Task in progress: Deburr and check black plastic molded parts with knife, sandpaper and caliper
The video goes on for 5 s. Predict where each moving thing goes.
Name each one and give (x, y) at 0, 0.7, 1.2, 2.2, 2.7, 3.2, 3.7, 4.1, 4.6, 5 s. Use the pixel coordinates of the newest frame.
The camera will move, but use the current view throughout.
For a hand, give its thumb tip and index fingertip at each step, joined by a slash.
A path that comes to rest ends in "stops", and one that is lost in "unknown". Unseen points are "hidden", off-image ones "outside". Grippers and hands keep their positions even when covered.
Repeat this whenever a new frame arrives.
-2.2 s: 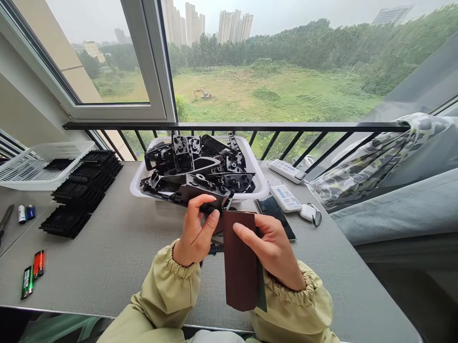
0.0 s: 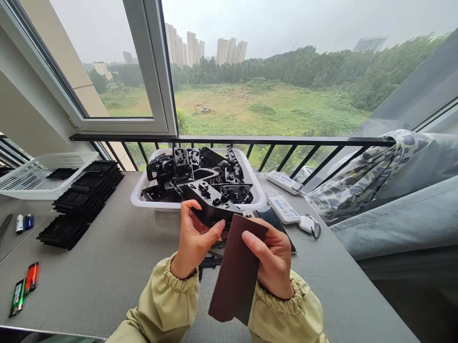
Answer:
black plastic molded frame part: (213, 204) (199, 199) (198, 196) (229, 199) (217, 188) (214, 191) (211, 192) (211, 191) (214, 195) (210, 192)
folded reddish-brown sandpaper sheet: (238, 270) (235, 266) (235, 267) (259, 279) (244, 268) (243, 274) (242, 269) (252, 284) (250, 282) (244, 266)
left hand: (225, 221)/(199, 209) (207, 211)/(191, 211) (208, 220)/(195, 220) (224, 224)/(207, 192) (211, 210)/(206, 195) (202, 208)/(199, 197) (212, 212)/(199, 197) (215, 211)/(200, 198) (225, 225)/(213, 202) (216, 208)/(203, 198)
right hand: (242, 230)/(234, 226) (234, 229)/(227, 229) (229, 228)/(223, 234) (252, 231)/(244, 233) (240, 230)/(233, 230) (236, 232)/(235, 247) (234, 230)/(231, 242) (240, 234)/(235, 245) (240, 234)/(232, 243) (241, 226)/(235, 232)

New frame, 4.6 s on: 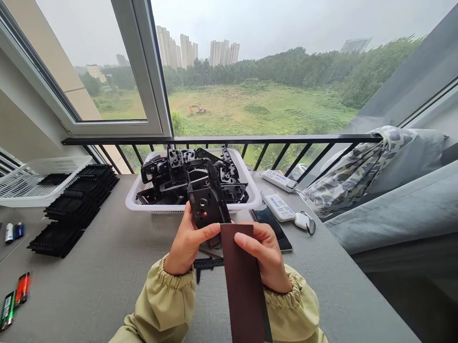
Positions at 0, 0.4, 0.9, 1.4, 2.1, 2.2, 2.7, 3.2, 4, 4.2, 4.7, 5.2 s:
black plastic molded frame part: (208, 196) (204, 193) (201, 193) (199, 193) (217, 220) (213, 226) (177, 240) (187, 241) (209, 271) (199, 270) (199, 272) (199, 277)
folded reddish-brown sandpaper sheet: (244, 282) (238, 266) (237, 260) (235, 260) (229, 290) (224, 281) (206, 247) (206, 247) (206, 247) (206, 247) (206, 247) hidden
small black abrasive scrap: hidden hidden hidden hidden hidden hidden (228, 223) (231, 228) (222, 250) (220, 250) (220, 248) (223, 248)
left hand: (220, 225)/(207, 203) (211, 209)/(197, 199) (211, 209)/(195, 199) (206, 207)/(193, 198) (219, 222)/(209, 217) (214, 229)/(205, 225) (172, 243)/(170, 238) (180, 243)/(183, 238) (204, 273)/(205, 240) (190, 242)/(201, 241) (194, 240)/(204, 244) (198, 245)/(207, 250)
right hand: (234, 234)/(227, 244) (235, 226)/(230, 233) (230, 225)/(229, 235) (232, 224)/(231, 234) (219, 256)/(224, 265) (214, 251)/(215, 256) (230, 231)/(226, 218) (233, 231)/(232, 225) (213, 252)/(210, 249) (213, 249)/(218, 256) (216, 248)/(209, 237) (220, 249)/(213, 241)

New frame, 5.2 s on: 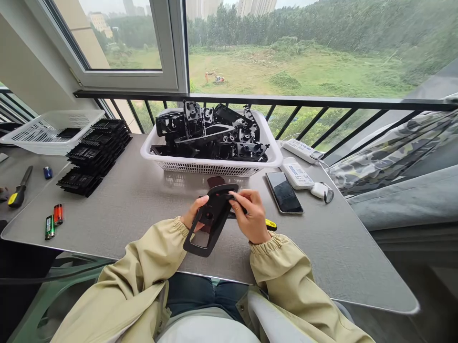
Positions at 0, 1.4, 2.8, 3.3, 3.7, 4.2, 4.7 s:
black plastic molded frame part: (209, 221) (207, 221) (213, 230) (210, 212) (207, 233) (211, 219) (210, 217)
small black abrasive scrap: (235, 199) (244, 198) (225, 192) (192, 221) (206, 202) (238, 196) (204, 222)
left hand: (210, 194)/(218, 201) (210, 195)/(223, 200) (211, 195)/(228, 203) (211, 192)/(218, 194) (213, 194)/(222, 206) (211, 194)/(222, 198) unknown
right hand: (232, 200)/(225, 192) (247, 195)/(242, 189) (225, 200)/(219, 189) (200, 227)/(190, 225) (212, 211)/(203, 207) (237, 197)/(233, 193) (201, 222)/(199, 222)

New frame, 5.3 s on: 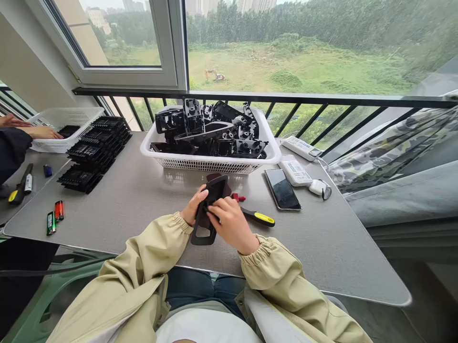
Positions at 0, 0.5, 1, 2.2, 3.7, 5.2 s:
black plastic molded frame part: (208, 210) (207, 207) (206, 203) (213, 246) (216, 293) (212, 229)
small black abrasive scrap: (209, 212) (202, 211) (189, 228) (227, 230) (235, 266) (222, 202)
left hand: (208, 191)/(214, 190) (207, 188)/(214, 188) (199, 184)/(210, 194) (217, 225)/(217, 211) (235, 291)/(231, 256) (215, 195)/(216, 196)
right hand: (207, 211)/(206, 212) (205, 213)/(200, 214) (197, 231)/(187, 234) (224, 230)/(220, 226) (237, 269)/(229, 259) (224, 204)/(217, 203)

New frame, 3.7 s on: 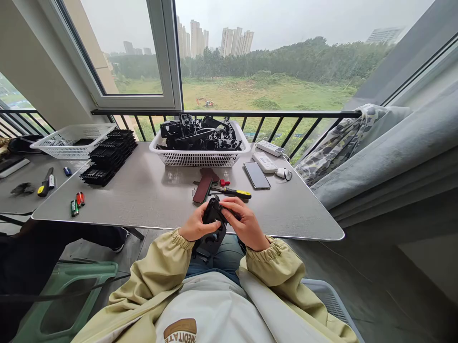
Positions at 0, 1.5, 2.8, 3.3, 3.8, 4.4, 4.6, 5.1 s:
black plastic molded frame part: (210, 232) (207, 199) (202, 199) stops
small black abrasive scrap: (222, 209) (214, 182) (205, 192) (210, 200) (216, 192) (216, 194) (215, 201) (219, 206)
left hand: (223, 225)/(220, 210) (207, 175)/(208, 178) (201, 173)/(198, 184) (196, 173)/(195, 184) (197, 173)/(198, 182) (202, 173)/(202, 182) (201, 172)/(199, 182) (191, 172)/(199, 180)
right hand: (223, 209)/(218, 206) (214, 180)/(209, 180) (206, 190)/(200, 189) (205, 196)/(201, 197) (212, 186)/(208, 185) (213, 185)/(212, 187) (210, 190)/(210, 193) (212, 188)/(213, 192)

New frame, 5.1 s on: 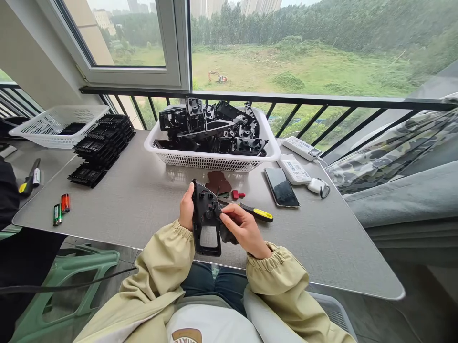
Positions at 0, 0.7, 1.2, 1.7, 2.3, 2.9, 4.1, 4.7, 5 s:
black plastic molded frame part: (207, 218) (212, 218) (210, 211) (200, 199) (198, 205) (193, 210) (189, 203) (200, 219) (200, 222)
small black abrasive scrap: (228, 232) (233, 219) (237, 242) (212, 242) (240, 181) stops
black caliper: hidden hidden hidden (227, 207) (227, 207) (224, 210) (220, 200) (226, 189) (225, 193)
left hand: (194, 181)/(204, 191) (190, 179)/(204, 189) (185, 179)/(195, 189) (180, 176)/(189, 183) (196, 173)/(201, 182) (194, 179)/(201, 186) (187, 173)/(193, 179) (204, 187)/(208, 189) (211, 192)/(215, 191)
right hand: (221, 214)/(222, 214) (231, 205)/(231, 205) (230, 229)/(226, 225) (221, 241)/(209, 244) (242, 191)/(239, 185) (228, 211)/(228, 211) (226, 204)/(216, 200) (229, 197)/(227, 187) (226, 201)/(225, 192)

